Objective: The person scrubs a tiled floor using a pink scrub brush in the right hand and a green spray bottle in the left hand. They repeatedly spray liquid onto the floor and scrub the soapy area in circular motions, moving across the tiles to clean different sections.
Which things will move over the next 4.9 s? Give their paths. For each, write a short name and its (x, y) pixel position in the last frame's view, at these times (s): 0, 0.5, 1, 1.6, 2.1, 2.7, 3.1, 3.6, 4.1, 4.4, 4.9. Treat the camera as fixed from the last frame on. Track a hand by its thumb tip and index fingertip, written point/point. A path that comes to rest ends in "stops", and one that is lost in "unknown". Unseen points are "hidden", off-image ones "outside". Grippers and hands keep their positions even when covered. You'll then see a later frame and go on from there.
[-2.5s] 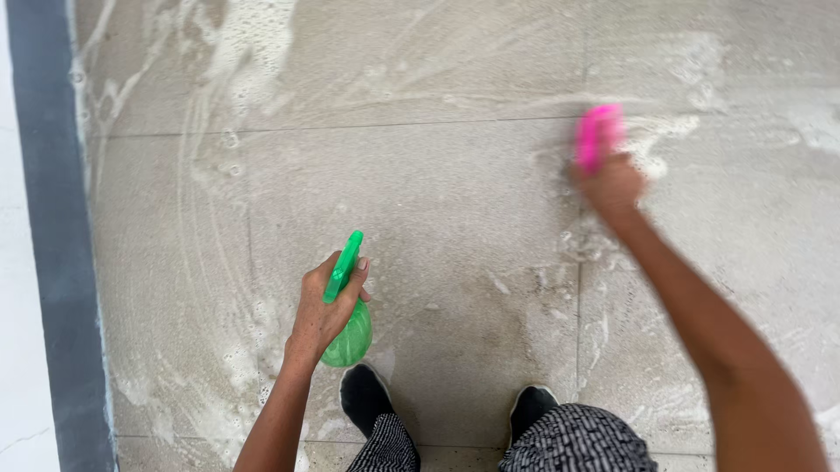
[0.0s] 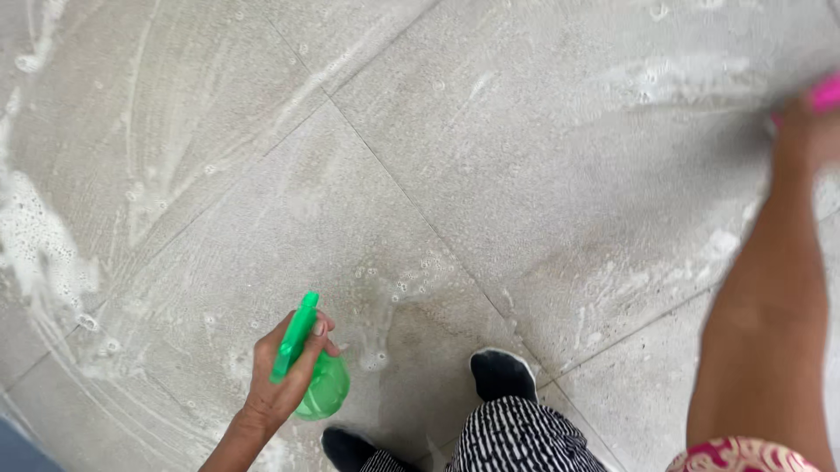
pink scrub brush: (816, 100) (604, 159) (431, 207) (435, 112) (397, 103) (337, 89) (209, 351) (390, 239) (451, 252) (336, 400) (386, 304)
green spray bottle: (312, 367) (370, 286) (401, 314) (375, 325) (324, 335) (245, 437) outside outside outside outside outside
left hand: (329, 325)/(334, 328) (388, 254)/(389, 256) (418, 277)/(415, 278) (383, 283)/(386, 287) (328, 298)/(334, 304) (241, 379)/(256, 385) (197, 468)/(212, 460) outside outside outside outside

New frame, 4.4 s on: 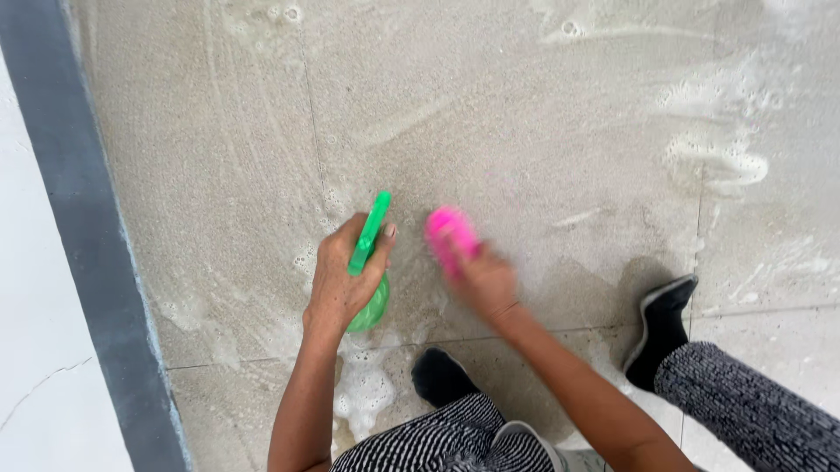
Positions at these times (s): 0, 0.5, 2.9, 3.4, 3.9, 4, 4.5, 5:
pink scrub brush: (453, 241) (609, 160) (312, 220) (308, 97) (204, 161) (177, 221) (182, 181) (227, 163)
green spray bottle: (369, 278) (350, 284) (239, 400) (229, 410) (199, 469) outside outside (192, 408)
left hand: (391, 231)/(382, 241) (370, 235)/(365, 243) (225, 348)/(237, 354) (212, 363)/(224, 367) (165, 431)/(182, 427) (161, 441)/(178, 435) (146, 447)/(164, 440) (159, 374)/(179, 372)
right hand: (479, 257)/(476, 225) (583, 189)/(624, 160) (330, 182)/(297, 179) (322, 122)/(311, 96) (196, 176)/(209, 171) (191, 237)/(198, 228) (201, 215)/(155, 188) (261, 170)/(275, 168)

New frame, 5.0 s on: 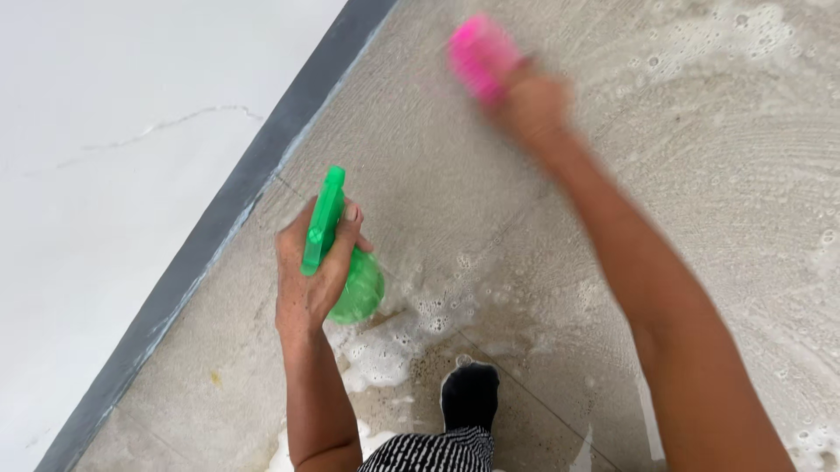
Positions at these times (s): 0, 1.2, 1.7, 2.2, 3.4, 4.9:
pink scrub brush: (483, 59) (836, 83) (638, 176) outside (771, 342) (821, 126)
green spray bottle: (345, 262) (473, 253) (516, 261) (475, 265) (541, 259) (532, 300)
left hand: (352, 212)/(353, 218) (504, 209)/(491, 216) (556, 227)/(539, 229) (515, 222)/(502, 225) (582, 223)/(566, 225) (551, 254)/(541, 256)
right hand: (503, 94)/(509, 101) (809, 87)/(825, 105) (622, 210)/(660, 174) outside (728, 348)/(794, 350) (788, 147)/outside

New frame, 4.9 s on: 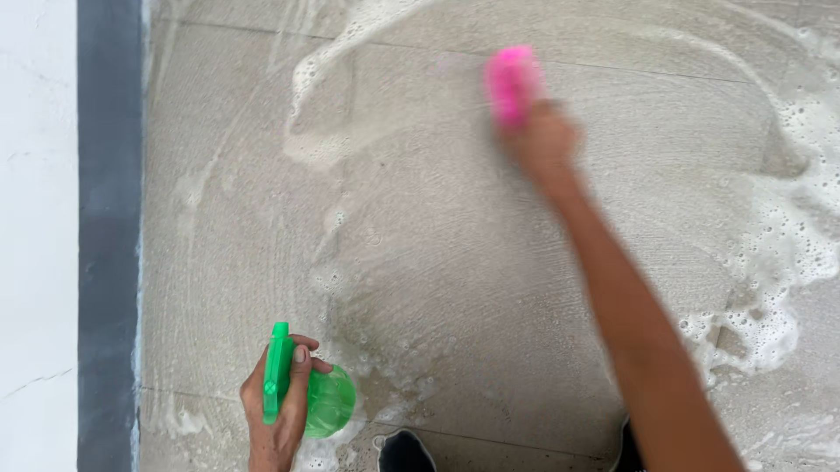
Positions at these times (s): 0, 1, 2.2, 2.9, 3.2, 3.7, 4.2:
pink scrub brush: (513, 87) (452, 69) (727, 218) (784, 172) (734, 365) (752, 206) outside
green spray bottle: (312, 391) (200, 372) (426, 420) (499, 436) (500, 431) (503, 419) (412, 444)
left hand: (303, 346)/(312, 346) (189, 327)/(203, 328) (436, 369)/(435, 371) (521, 389)/(510, 389) (517, 388)/(511, 388) (517, 381)/(511, 380) (420, 394)/(420, 394)
right hand: (505, 113)/(541, 88) (427, 96)/(433, 40) (704, 234)/(754, 201) (746, 193)/(806, 154) (706, 374)/(749, 345) (718, 228)/(765, 189) (805, 124)/outside

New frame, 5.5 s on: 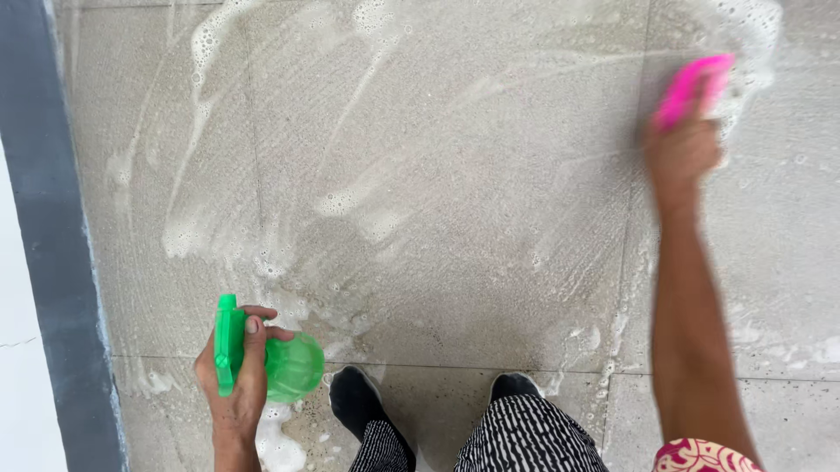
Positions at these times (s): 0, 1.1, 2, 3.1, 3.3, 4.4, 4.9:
pink scrub brush: (690, 90) (555, 123) outside (266, 251) (251, 275) (205, 222) (162, 269)
green spray bottle: (273, 358) (296, 333) (270, 374) outside outside outside outside
left hand: (257, 316)/(271, 317) (280, 288)/(295, 290) (263, 326)/(269, 327) outside outside outside outside
right hand: (643, 123)/(695, 85) (564, 148)/(556, 118) (436, 35)/outside (291, 274)/(253, 260) (271, 284)/(233, 271) (233, 247)/(189, 230) (193, 303)/(157, 287)

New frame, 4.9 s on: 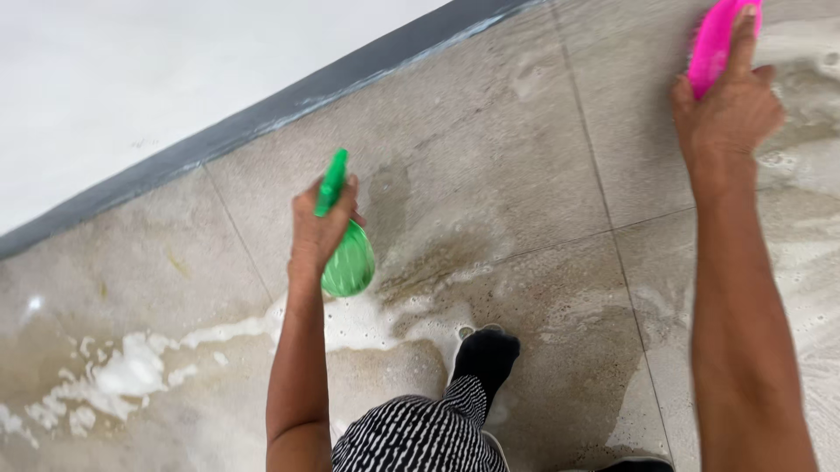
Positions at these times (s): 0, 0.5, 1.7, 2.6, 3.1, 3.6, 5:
pink scrub brush: (722, 43) (372, 213) (550, 47) (547, 105) (686, 23) (618, 20) (658, 16)
green spray bottle: (343, 236) (294, 250) (334, 245) (353, 249) (351, 248) (347, 249) (413, 229)
left hand: (354, 180)/(352, 194) (286, 190)/(293, 202) (347, 184)/(343, 201) (384, 193)/(374, 208) (387, 195)/(377, 208) (378, 196)/(370, 205) (444, 185)/(435, 194)
right hand: (635, 90)/(674, 38) (379, 235)/(375, 209) (534, 85)/(557, 34) (543, 134)/(572, 97) (622, 60)/(679, 3) (571, 61)/(624, 4) (639, 55)/(665, 49)

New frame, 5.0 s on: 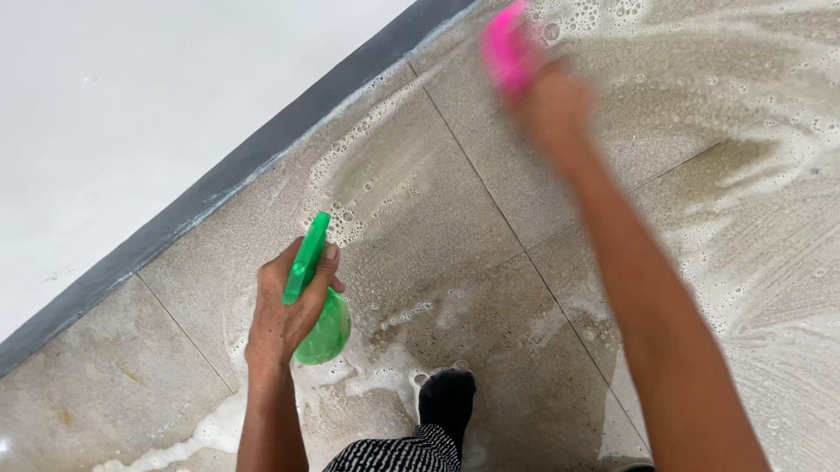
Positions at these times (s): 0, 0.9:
pink scrub brush: (509, 50) (795, 99)
green spray bottle: (316, 302) (337, 311)
left hand: (334, 254)/(335, 261) (356, 253)/(349, 260)
right hand: (504, 86)/(528, 74) (757, 133)/(809, 88)

